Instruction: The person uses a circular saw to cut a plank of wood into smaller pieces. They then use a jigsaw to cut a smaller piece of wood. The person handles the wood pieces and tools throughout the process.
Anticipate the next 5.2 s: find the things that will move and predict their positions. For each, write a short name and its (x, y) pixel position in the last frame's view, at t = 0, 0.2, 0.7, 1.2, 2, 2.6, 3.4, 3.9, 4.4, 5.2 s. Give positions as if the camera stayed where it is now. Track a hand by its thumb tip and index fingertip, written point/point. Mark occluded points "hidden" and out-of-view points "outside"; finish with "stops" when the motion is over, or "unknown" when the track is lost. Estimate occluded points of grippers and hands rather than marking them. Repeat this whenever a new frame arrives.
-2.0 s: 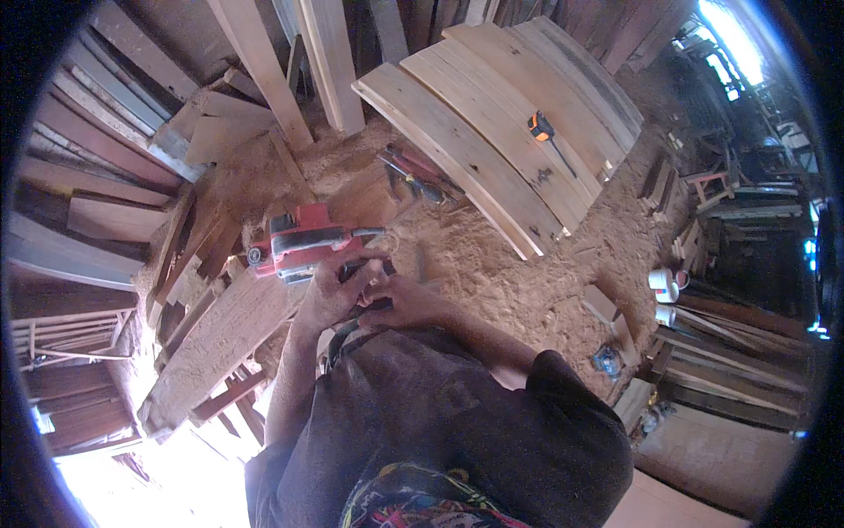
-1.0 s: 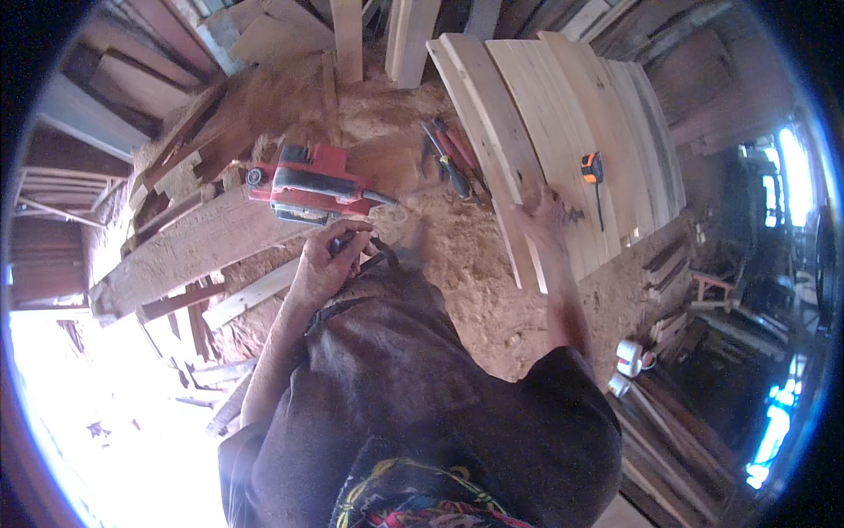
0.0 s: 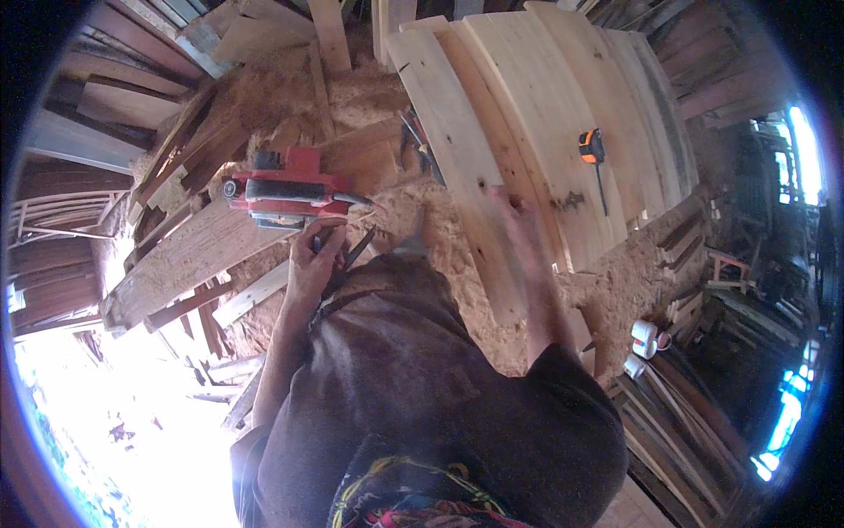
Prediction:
planed light wooden board with dark knots: (466, 158) (484, 149) (485, 132) (428, 72) stops
left hand: (341, 229)/(345, 224) (340, 231)/(343, 226) (339, 232)/(342, 225) (287, 231)/(299, 226) (222, 254)/(235, 242) (150, 453)/(130, 431) (87, 331)/(62, 321) (272, 317)/(266, 315) (334, 332)/(327, 336) (326, 339)/(325, 342)
right hand: (494, 190)/(491, 195) (513, 190)/(513, 198) (494, 202)/(507, 181) (454, 184)/(473, 168) (259, 332)/(258, 298) (373, 146)/(390, 135) (400, 161)/(394, 142) (229, 207)/(228, 196) (304, 301)/(306, 295) (308, 273)/(308, 260)

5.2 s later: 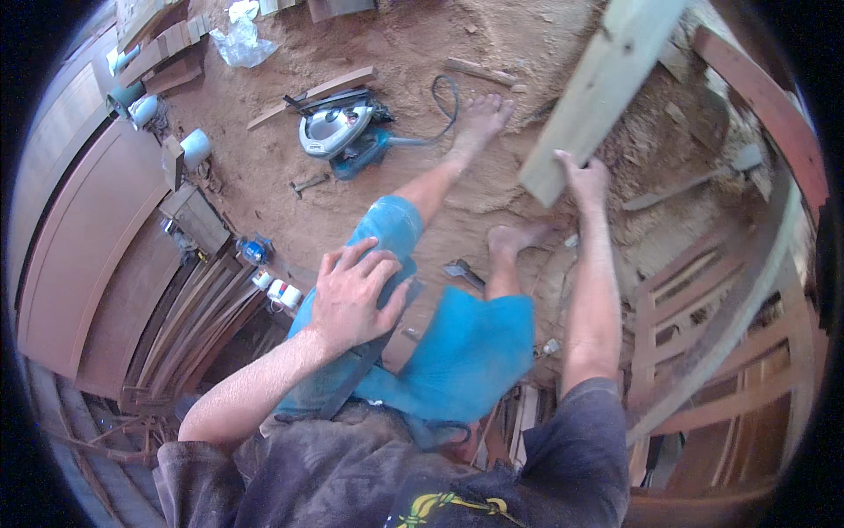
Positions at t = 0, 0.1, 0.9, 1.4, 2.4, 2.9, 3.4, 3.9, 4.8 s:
pale knotty wooden plank: (607, 79) (587, 94) (513, 517) outside hidden hidden hidden outside outside
left hand: (401, 287)/(397, 269) (405, 289)/(400, 271) (472, 393)/(507, 441) (464, 524)/(499, 492) outside unknown
right hand: (561, 155)/(577, 161) (538, 158)/(553, 165) (421, 481)/(484, 467) outside outside outside/(575, 523) outside outside/(506, 521) outside

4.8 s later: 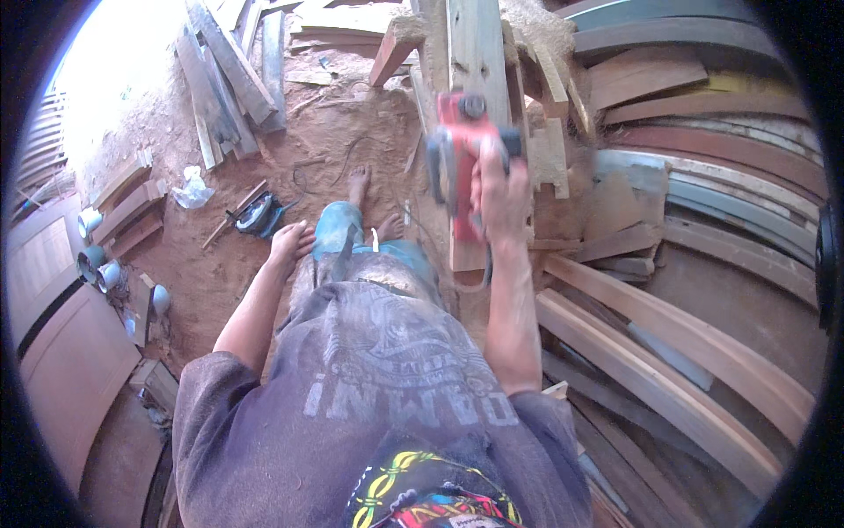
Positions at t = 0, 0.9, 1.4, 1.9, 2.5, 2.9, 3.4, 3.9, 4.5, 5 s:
red electric planer: (472, 161) (500, 269) (507, 161) (502, 28) (535, 307) (516, 329) (484, 283) (476, 115) outside (509, 176)
pale knotty wooden plank: (477, 73) (474, 129) (474, 75) (471, 107) (479, 154) stops
left hand: (304, 221)/(308, 225) (445, 123)/(434, 87) (440, 145)/(439, 105) (447, 151)/(443, 111) (451, 233)/(441, 227) (442, 294)/(436, 288) (387, 268)/(368, 259) (380, 185)/(373, 194) (333, 132)/(335, 137) (441, 110)/(490, 83)
right hand: (482, 145)/(476, 174) (510, 285)/(495, 304) (525, 173)/(509, 200) (528, 11)/(508, 36) (558, 326)/(528, 324) (536, 353)/(508, 349) (498, 290)/(486, 304) (496, 125)/(484, 153) outside (549, 206)/(515, 213)

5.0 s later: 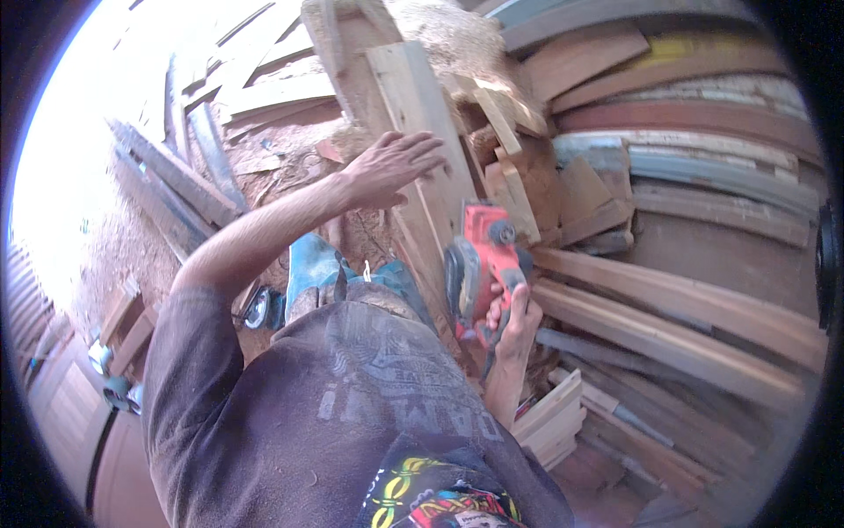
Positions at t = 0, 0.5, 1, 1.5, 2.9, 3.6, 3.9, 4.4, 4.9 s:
red electric planer: (485, 271) (511, 342) (508, 339) (504, 338) (494, 332) stops
pale knotty wooden plank: (425, 139) (476, 242) (431, 218) (441, 261) (549, 397) (568, 376) (590, 390) (591, 382) (583, 370)
left hand: (403, 197)/(441, 158) (431, 241)/(451, 178) (340, 282)/(314, 241) (404, 302)/(400, 290) (492, 369)/(507, 324) (519, 350)/(524, 301) (572, 356)/(570, 304) (572, 350)/(569, 297) (528, 360)/(539, 297)
right hand: (524, 283)/(497, 287) (530, 362)/(507, 356) (524, 351)/(506, 350) (523, 342)/(506, 343) (503, 334)/(494, 340) (499, 328)/(491, 331) stops

